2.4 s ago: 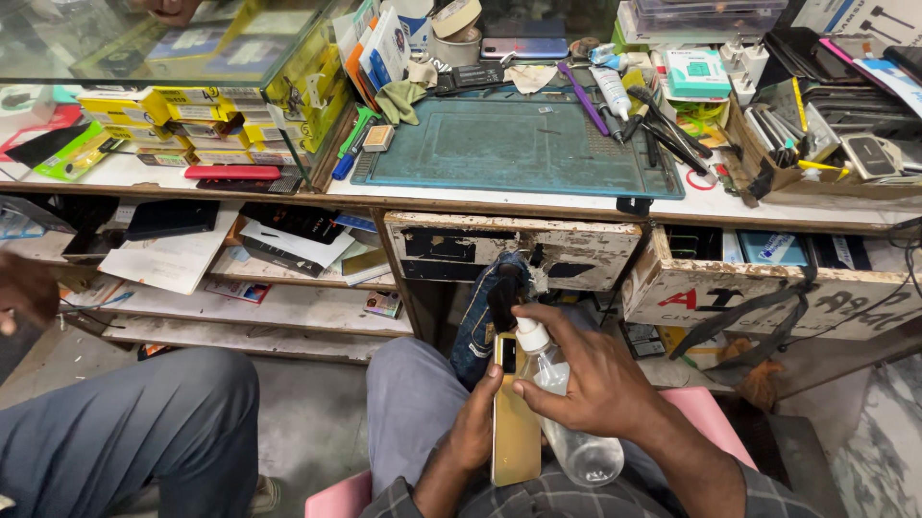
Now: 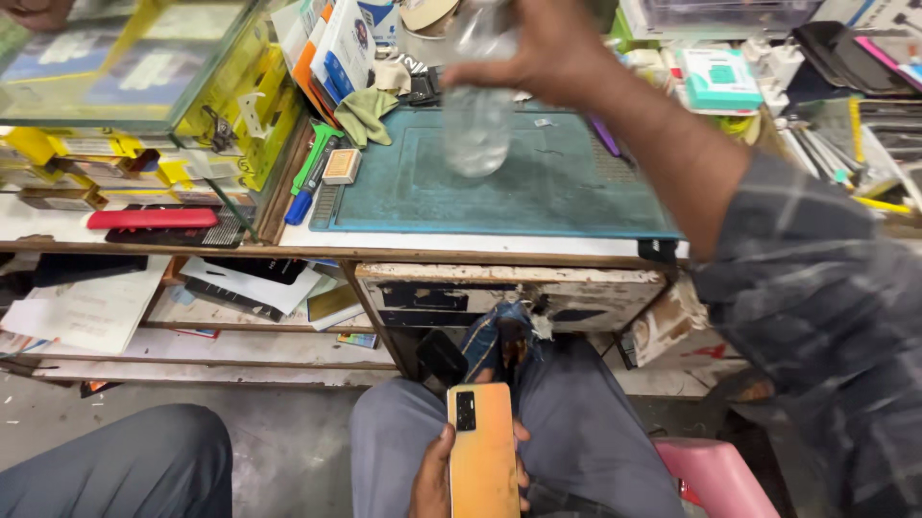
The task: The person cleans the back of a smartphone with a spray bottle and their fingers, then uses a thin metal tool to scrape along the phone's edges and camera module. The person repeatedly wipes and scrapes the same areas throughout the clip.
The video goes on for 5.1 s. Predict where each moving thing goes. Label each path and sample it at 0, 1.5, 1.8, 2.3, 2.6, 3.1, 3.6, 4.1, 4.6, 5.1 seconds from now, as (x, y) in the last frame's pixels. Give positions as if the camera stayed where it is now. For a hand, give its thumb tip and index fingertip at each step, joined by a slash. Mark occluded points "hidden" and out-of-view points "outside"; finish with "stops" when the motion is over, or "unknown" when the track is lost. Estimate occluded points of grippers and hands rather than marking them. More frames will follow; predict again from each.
gold-orange smartphone: (483, 455) outside outside outside outside outside outside outside outside outside
clear plastic spray bottle: (480, 86) (429, 179) stops
thin black pry tool: (441, 357) (665, 482) (664, 492) (661, 495) (667, 504) (664, 509) outside outside outside outside
left hand: (447, 425)/(483, 384) outside outside outside outside outside outside outside outside (585, 510)/outside
right hand: (456, 97)/outside (651, 509)/(645, 511) outside outside outside outside outside outside outside outside

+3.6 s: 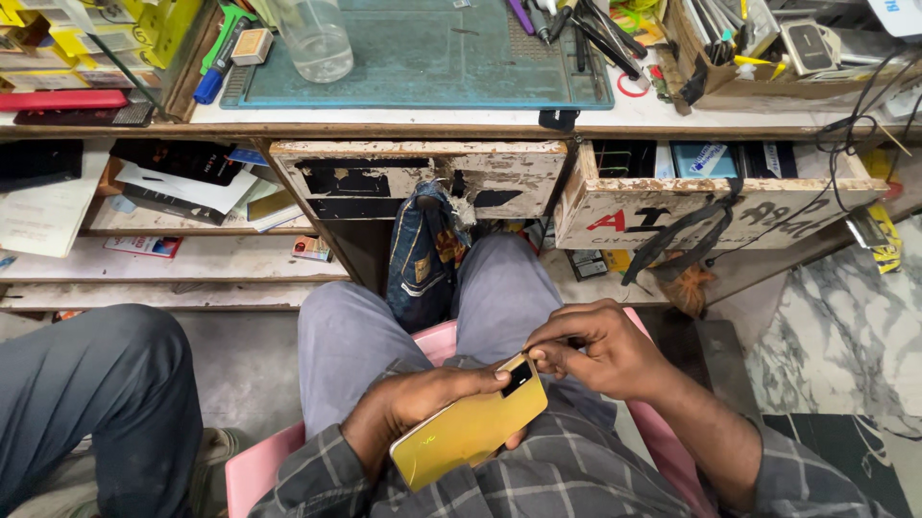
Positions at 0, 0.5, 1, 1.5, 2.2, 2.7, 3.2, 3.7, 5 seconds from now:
gold-orange smartphone: (470, 424) (476, 422) (477, 429) (477, 406) (468, 408) (476, 402) (475, 393) (471, 395) (460, 390)
thin black pry tool: (559, 344) (555, 341) (554, 339) (554, 338) (549, 385) (558, 357) (574, 349) (565, 338) (551, 356)
left hand: (505, 377)/(524, 418) (513, 379)/(533, 417) (520, 387)/(530, 427) (482, 329)/(533, 390) (494, 373)/(510, 413) (487, 375)/(521, 393) (488, 364)/(522, 392) (480, 363)/(522, 386) (467, 356)/(525, 370)
right hand: (539, 354)/(529, 351) (545, 357)/(532, 352) (542, 371)/(531, 367) (539, 361)/(527, 351) (557, 381)/(533, 374) (551, 367)/(534, 357) (555, 364)/(543, 351) (552, 353)/(551, 356) (544, 357)/(542, 358)

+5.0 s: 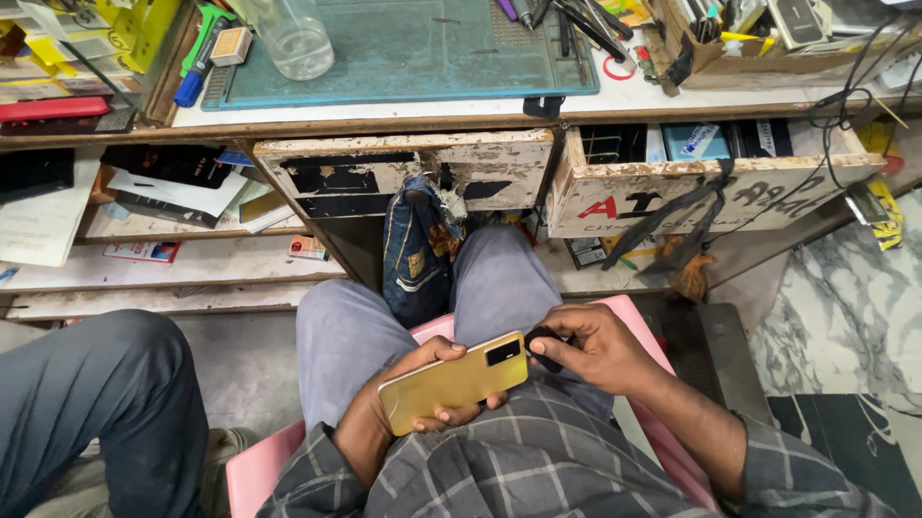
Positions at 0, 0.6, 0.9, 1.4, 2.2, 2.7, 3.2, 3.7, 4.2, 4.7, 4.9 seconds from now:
gold-orange smartphone: (454, 384) (457, 383) (457, 384) (464, 387) (465, 386) (460, 382) (456, 369) (483, 369) (484, 375) (490, 385) (489, 386)
thin black pry tool: (545, 347) (557, 319) (556, 322) (530, 331) (523, 332) (545, 323) (542, 304) (541, 308) (543, 313) (566, 351) (565, 357)
left hand: (459, 350)/(519, 361) (461, 349)/(515, 367) (462, 351)/(515, 367) (470, 352)/(508, 384) (473, 351)/(511, 381) (465, 348)/(513, 366) (461, 333)/(504, 359) (507, 413)/(485, 333) (508, 404)/(484, 342) (508, 427)/(492, 349) (508, 426)/(496, 347)
right hand: (538, 348)/(536, 349) (536, 337)/(531, 325) (539, 335)/(530, 329) (518, 350)/(511, 341) (512, 350)/(504, 339) (528, 338)/(522, 327) (528, 327)/(525, 311) (529, 317)/(526, 320) (534, 321)/(531, 323) (555, 355)/(554, 361) (554, 358)/(552, 362)

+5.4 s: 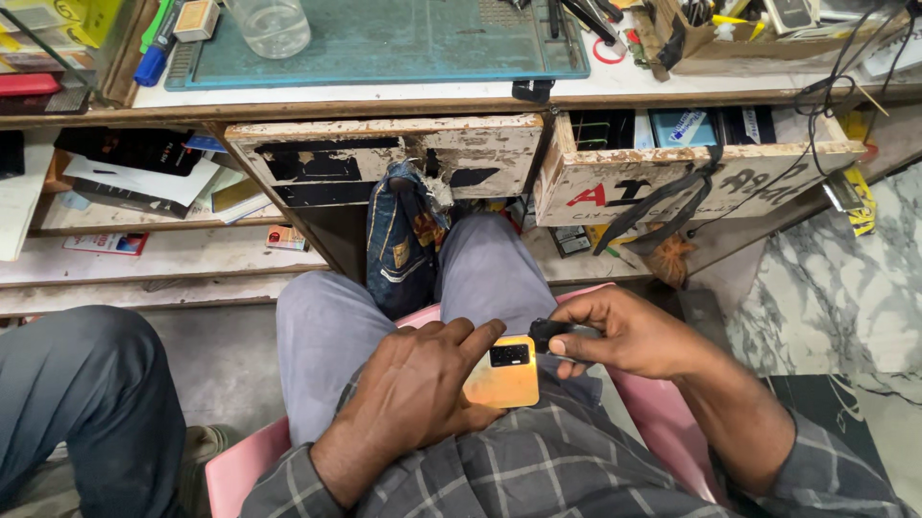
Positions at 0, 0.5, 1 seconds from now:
thin black pry tool: (555, 335) (559, 345) (561, 355)
right hand: (553, 347)/(540, 347) (547, 358)/(549, 350) (549, 371)/(553, 370)

